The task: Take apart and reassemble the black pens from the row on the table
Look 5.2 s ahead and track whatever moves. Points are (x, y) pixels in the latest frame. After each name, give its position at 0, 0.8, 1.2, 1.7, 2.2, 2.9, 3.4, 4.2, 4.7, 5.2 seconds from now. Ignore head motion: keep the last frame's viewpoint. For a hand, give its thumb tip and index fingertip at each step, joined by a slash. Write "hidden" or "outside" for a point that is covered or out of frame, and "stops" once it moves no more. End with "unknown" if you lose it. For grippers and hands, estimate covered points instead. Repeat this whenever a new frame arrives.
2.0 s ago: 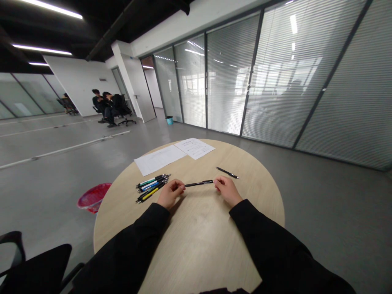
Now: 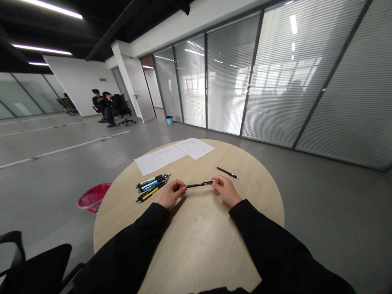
left hand: (188, 188)/(185, 188) (188, 189)/(186, 187) (187, 187)/(185, 189) (187, 187)/(184, 194) (186, 184)/(183, 196) (188, 186)/(186, 193) (187, 186)/(185, 191) (186, 184)/(185, 194) (187, 186)/(185, 192) (186, 185)/(186, 188)

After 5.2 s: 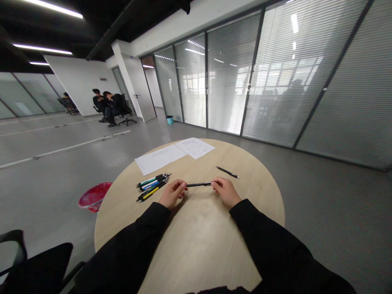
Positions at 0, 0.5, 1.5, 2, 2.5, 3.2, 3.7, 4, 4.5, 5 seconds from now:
black pen (barrel): (200, 185) (199, 185) (200, 182) (200, 182) (202, 181) (210, 180) (204, 185) (203, 185) (200, 183) (200, 183)
thin pen refill: hidden hidden (185, 182) (184, 180) (185, 180) (183, 181) (190, 187) (191, 187) (193, 189) (194, 189)
left hand: (187, 184)/(187, 187) (187, 185)/(185, 191) (184, 182)/(182, 183) (179, 179)/(178, 180) (177, 178)/(175, 179) (175, 177)/(172, 180) (183, 181)/(180, 183) (184, 181)/(181, 184) stops
right hand: (212, 183)/(211, 187) (212, 185)/(210, 187) (213, 183)/(211, 184) (214, 183)/(212, 185) (215, 183)/(213, 185) (221, 179)/(220, 183) (213, 186)/(214, 190) (214, 187)/(215, 190) (203, 194)/(204, 192) (204, 195)/(205, 197)

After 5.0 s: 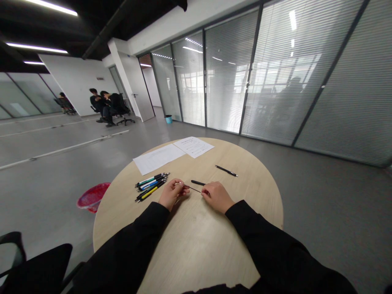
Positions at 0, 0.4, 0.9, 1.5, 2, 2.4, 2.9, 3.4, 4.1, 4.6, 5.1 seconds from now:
thin pen refill: (193, 189) (195, 189) (194, 198) stops
left hand: (185, 182)/(182, 185) (180, 179)/(177, 182) (187, 185)/(183, 187) (192, 186)/(188, 188) (190, 186)/(188, 189) (188, 190)/(188, 190) (186, 192)/(190, 192) (186, 192)/(190, 191) (184, 192)/(185, 192) (190, 197)/(190, 201) (188, 197)/(187, 201)
right hand: (203, 194)/(204, 196) (207, 191)/(207, 194) (206, 194)/(206, 197) (193, 191)/(194, 190) (195, 188)/(196, 190) (198, 188)/(198, 192) (198, 190)/(198, 193) (198, 190)/(199, 193) (211, 182)/(210, 184) (214, 183)/(214, 187) (212, 185)/(213, 188)

